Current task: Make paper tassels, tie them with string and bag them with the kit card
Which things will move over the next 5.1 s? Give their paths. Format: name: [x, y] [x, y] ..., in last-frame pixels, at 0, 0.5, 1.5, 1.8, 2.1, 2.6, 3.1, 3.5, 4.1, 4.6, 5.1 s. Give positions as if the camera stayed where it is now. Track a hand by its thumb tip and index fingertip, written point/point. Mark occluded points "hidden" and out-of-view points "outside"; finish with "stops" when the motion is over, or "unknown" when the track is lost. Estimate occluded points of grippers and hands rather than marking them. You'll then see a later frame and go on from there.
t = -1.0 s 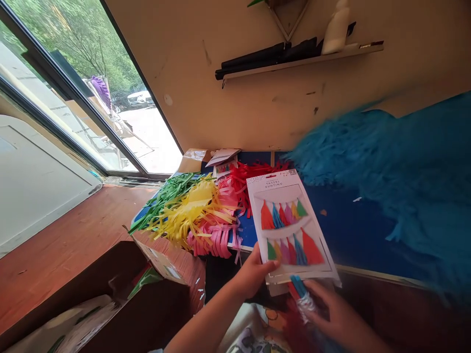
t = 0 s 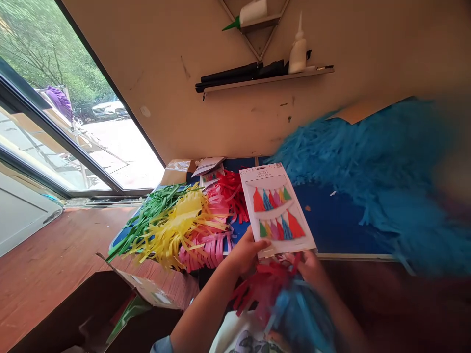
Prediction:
clear bag with tassel kit card: [276, 210] [277, 232] [275, 237] [276, 230] [273, 232] [272, 223] [269, 220] [272, 217] [268, 215] [269, 213] [271, 218]
bundle of multicolored paper tassels: [286, 299] [280, 326] [282, 333] [287, 324] [288, 314] [290, 296] [298, 276] [306, 268] [306, 261] [315, 245] [313, 248]
left hand: [273, 242]/[266, 227] [273, 268]/[269, 250] [269, 273]/[259, 253] [273, 270]/[262, 250] [270, 258]/[266, 247] [274, 251]/[270, 246] [265, 249]/[262, 231] [278, 251]/[286, 223] [279, 251]/[283, 220] [278, 243]/[284, 216] [286, 258]/[288, 222]
right hand: [285, 252]/[282, 244] [295, 282]/[296, 276] [293, 336]/[285, 310] [302, 315]/[299, 296] [304, 305]/[298, 287] [293, 274]/[286, 266] [293, 254]/[287, 245] [303, 245]/[297, 243] [306, 233]/[299, 221] [309, 264]/[331, 230] [322, 253]/[308, 230]

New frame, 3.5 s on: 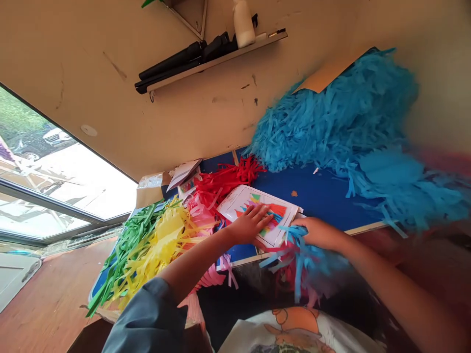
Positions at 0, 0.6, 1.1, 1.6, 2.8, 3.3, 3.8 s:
clear bag with tassel kit card: [259, 215] [254, 215] [255, 212] [258, 218] [255, 227] [260, 229] [257, 224]
bundle of multicolored paper tassels: [303, 262] [301, 256] [307, 236] [307, 237] [308, 228] [305, 238] [299, 250]
left hand: [272, 252]/[275, 217] [273, 252]/[271, 215] [271, 241]/[271, 211] [282, 257]/[277, 217] [280, 261]/[273, 230] [282, 267]/[276, 232] [272, 257]/[268, 228]
right hand: [296, 238]/[290, 236] [296, 225]/[287, 214] [306, 257]/[320, 217] [316, 240]/[299, 220] [321, 239]/[310, 227] [298, 241]/[285, 233] [284, 239]/[272, 213]

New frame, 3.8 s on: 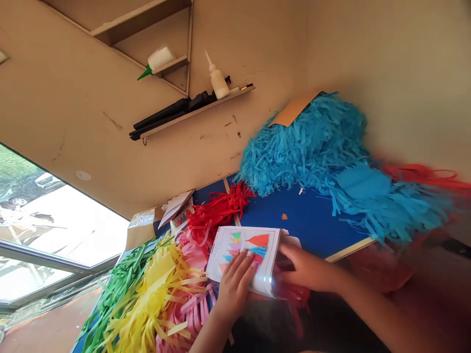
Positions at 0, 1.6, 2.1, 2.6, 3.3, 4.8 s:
clear bag with tassel kit card: [248, 259] [244, 257] [238, 255] [242, 260] [239, 250] [296, 270]
bundle of multicolored paper tassels: [291, 284] [281, 256] [279, 257] [277, 258] [265, 250] [297, 234]
left hand: [266, 296]/[258, 262] [269, 296]/[256, 262] [261, 288]/[250, 259] [268, 293]/[256, 264] [264, 281]/[245, 256] [254, 276]/[236, 253]
right hand: [275, 273]/[261, 245] [280, 280]/[270, 271] [286, 285]/[279, 290] [272, 269]/[265, 271] [298, 242]/[292, 233] [331, 240]/[318, 218]

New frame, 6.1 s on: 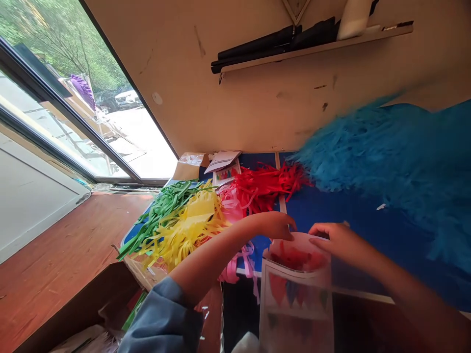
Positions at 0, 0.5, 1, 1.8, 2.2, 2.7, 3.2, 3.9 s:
clear bag with tassel kit card: [297, 296] [291, 293] [289, 295] [292, 296] [291, 302] [293, 309] [291, 310] [286, 307]
bundle of multicolored paper tassels: [296, 259] [288, 257] [287, 261] [289, 264] [288, 268] [291, 277] [292, 279] [286, 269]
left hand: [291, 239]/[295, 237] [281, 235]/[289, 241] [273, 240]/[278, 244] [257, 234]/[276, 239] [254, 272]/[256, 256] [262, 290]/[260, 274] [257, 297]/[264, 272] [247, 275]/[245, 253]
right hand: [312, 238]/[310, 242] [310, 239]/[308, 248] [308, 241]/[302, 248] [313, 243]/[304, 237] [313, 274]/[319, 250] [320, 287]/[321, 271] [311, 282]/[311, 264] [300, 278]/[314, 250]

